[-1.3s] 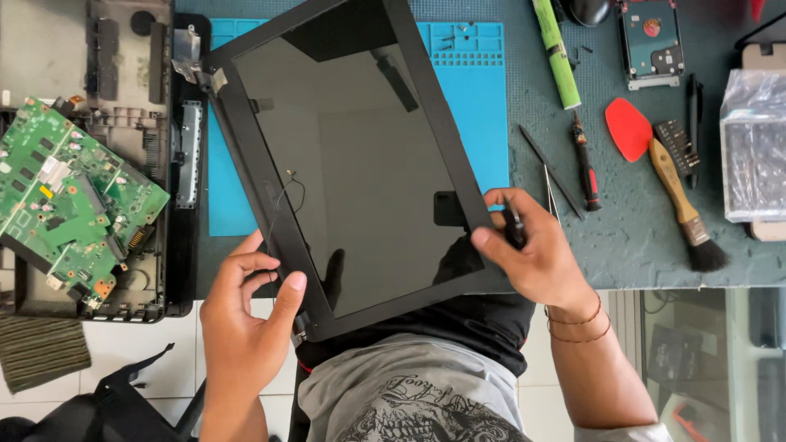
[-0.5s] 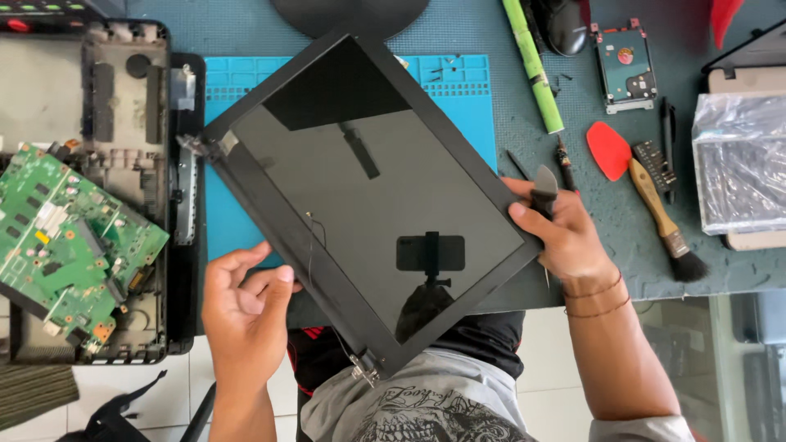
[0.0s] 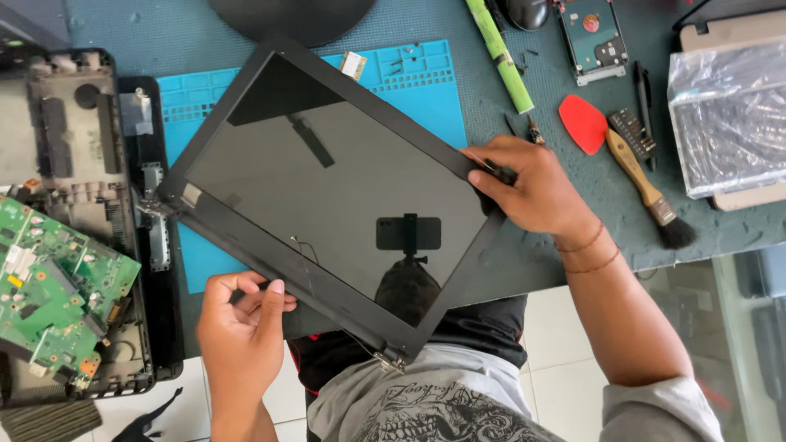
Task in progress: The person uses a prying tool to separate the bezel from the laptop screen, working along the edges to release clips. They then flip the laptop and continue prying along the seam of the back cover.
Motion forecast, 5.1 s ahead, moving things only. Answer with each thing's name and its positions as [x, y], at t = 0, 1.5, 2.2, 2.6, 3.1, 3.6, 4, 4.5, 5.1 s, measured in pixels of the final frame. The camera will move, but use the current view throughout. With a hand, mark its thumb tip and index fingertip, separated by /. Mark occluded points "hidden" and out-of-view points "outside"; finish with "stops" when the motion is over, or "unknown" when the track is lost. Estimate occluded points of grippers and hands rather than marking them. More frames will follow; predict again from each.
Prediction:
black-handled metal prying tool: [501, 172] [504, 278] stops
left hand: [274, 286]/[256, 294] [444, 280]/[436, 278] [457, 293]/[428, 272] [449, 295]/[426, 282] [450, 294]/[427, 286] stops
right hand: [472, 174]/[462, 152] [503, 285]/[500, 262] [515, 273]/[495, 265] [500, 286]/[495, 272] [505, 284]/[504, 271] stops

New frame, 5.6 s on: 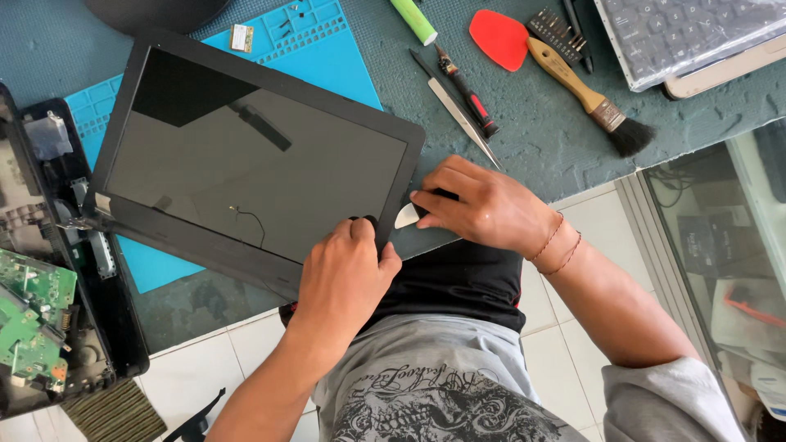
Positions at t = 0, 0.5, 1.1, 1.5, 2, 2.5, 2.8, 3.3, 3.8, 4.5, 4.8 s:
black-handled metal prying tool: [420, 210] [421, 200] [405, 235] [397, 247] [405, 256] [410, 255] [413, 261] [413, 261] [413, 255] stops
left hand: [385, 249]/[363, 249] [384, 249]/[364, 246] [344, 310]/[362, 257] [337, 287]/[360, 259] [357, 291]/[363, 295] [382, 287]/[356, 301] [387, 287]/[361, 295] [388, 285]/[362, 297] [388, 282]/[368, 290] [382, 270]/[378, 275] [360, 276]/[370, 278]
right hand: [411, 222]/[417, 199] [415, 213]/[422, 194] [408, 250]/[405, 224] [399, 263]/[396, 235] [401, 272]/[388, 235] [403, 270]/[399, 246] [409, 273]/[401, 253] [409, 276]/[402, 252] [407, 271]/[403, 247] [397, 264]/[412, 244] [395, 265]/[412, 247]

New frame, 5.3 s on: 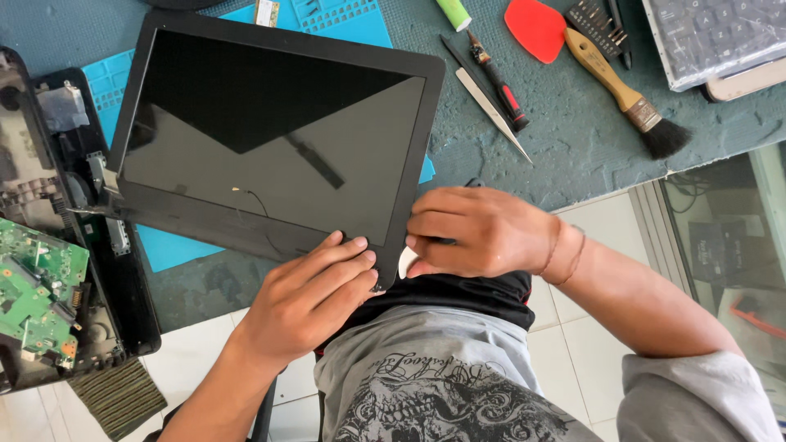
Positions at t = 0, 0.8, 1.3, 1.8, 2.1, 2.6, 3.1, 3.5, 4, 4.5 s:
black-handled metal prying tool: [420, 253] [426, 248] [426, 249] [421, 248] [419, 252] [417, 251] [411, 259] [408, 275] [404, 268] [403, 269]
right hand: [401, 268]/[426, 248] [418, 271]/[423, 235] [420, 273]/[428, 241] [407, 261]/[426, 236] [413, 278]/[424, 248] [402, 269]/[421, 238] [396, 284]/[418, 250] [386, 288]/[418, 268] [387, 279]/[406, 266] [387, 277]/[407, 267]

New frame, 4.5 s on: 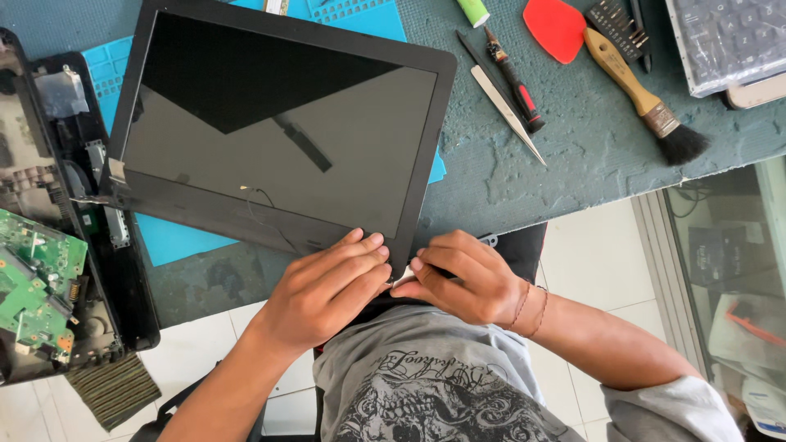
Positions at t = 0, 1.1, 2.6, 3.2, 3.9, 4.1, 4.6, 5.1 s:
black-handled metal prying tool: [415, 271] [424, 262] [422, 260] [427, 240] stops
left hand: [392, 270]/[389, 274] [386, 269]/[382, 262] [385, 276]/[367, 277] [381, 274]/[365, 276] [383, 287]/[361, 278] [383, 285]/[361, 277] [387, 279]/[365, 277] [382, 287]/[362, 275]
right hand: [398, 279]/[419, 270] [402, 289]/[428, 251] [418, 281]/[420, 243] [423, 259]/[425, 226] [431, 262]/[426, 223] [430, 262]/[426, 225] stops

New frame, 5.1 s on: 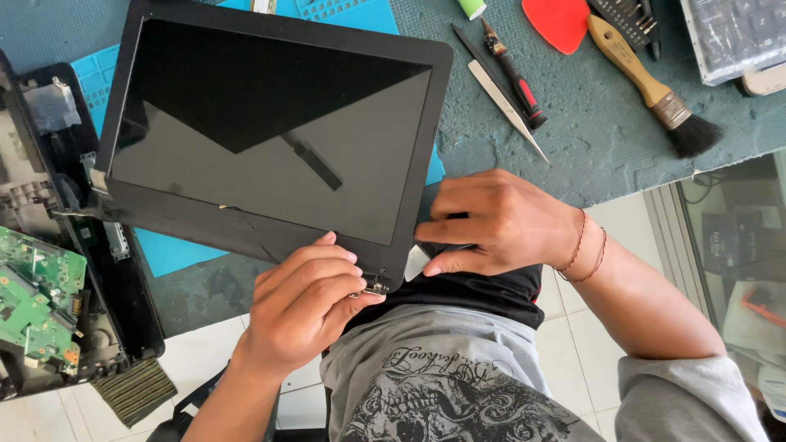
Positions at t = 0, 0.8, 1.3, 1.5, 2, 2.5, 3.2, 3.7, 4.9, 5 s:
black-handled metal prying tool: [426, 252] [431, 254] [429, 238] [427, 244] [421, 244] [434, 215] [436, 207] [449, 184] [451, 217] [449, 217]
left hand: [381, 297]/[360, 285] [381, 296]/[362, 289] [372, 303]/[348, 292] [370, 305]/[346, 294] [367, 309]/[342, 296] [374, 296]/[351, 288] [374, 297]/[352, 287] [389, 285]/[371, 279] [390, 258]/[384, 250] [392, 262]/[387, 258]
right hand: [427, 273]/[421, 238] [432, 275]/[427, 234] [431, 260]/[434, 220] [430, 265]/[430, 225] [421, 263]/[424, 224] [434, 235]/[436, 199] [432, 231]/[441, 190] [442, 203]/[446, 167] [450, 225]/[448, 203] [448, 225]/[446, 206]

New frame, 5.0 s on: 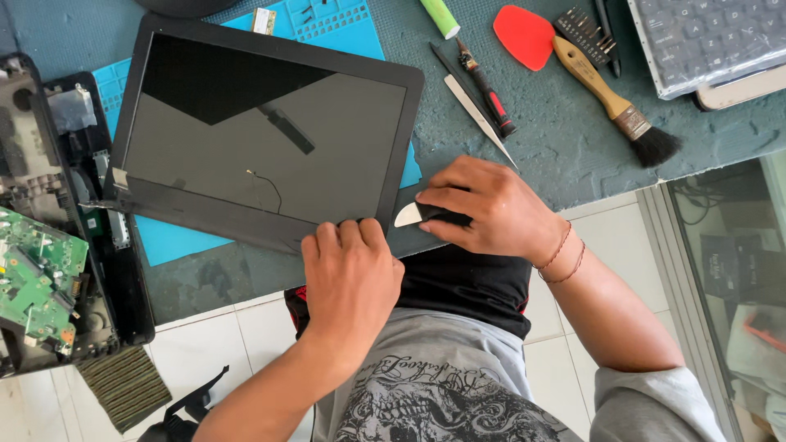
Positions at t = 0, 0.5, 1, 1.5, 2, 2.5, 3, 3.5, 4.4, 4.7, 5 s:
black laptop screen assembly: [263, 144] [260, 146] [261, 149] [256, 153] [250, 155] [249, 154] [248, 154] [246, 151] [243, 150] [249, 147] [250, 143]
black-handled metal prying tool: [420, 212] [404, 249] [402, 252] [398, 257] [387, 264] [385, 260] [384, 257] [381, 255] [377, 246] [387, 214] [397, 204]
left hand: [370, 257]/[364, 252] [368, 263]/[363, 259] [369, 276]/[364, 283] [354, 294]/[342, 313] [345, 301]/[331, 323] [344, 300]/[327, 325] [342, 301]/[324, 330] [338, 304]/[318, 334] [338, 301]/[338, 322] [349, 287]/[346, 307] [353, 280]/[347, 249]
right hand: [420, 221]/[417, 202] [394, 260]/[398, 243] [393, 260]/[399, 246] [390, 268]/[395, 252] [387, 285]/[384, 254] [386, 275]/[383, 250] [387, 272]/[390, 244] [383, 272]/[388, 246] [373, 265]/[381, 242] [383, 219]/[378, 207] [398, 201]/[388, 201]

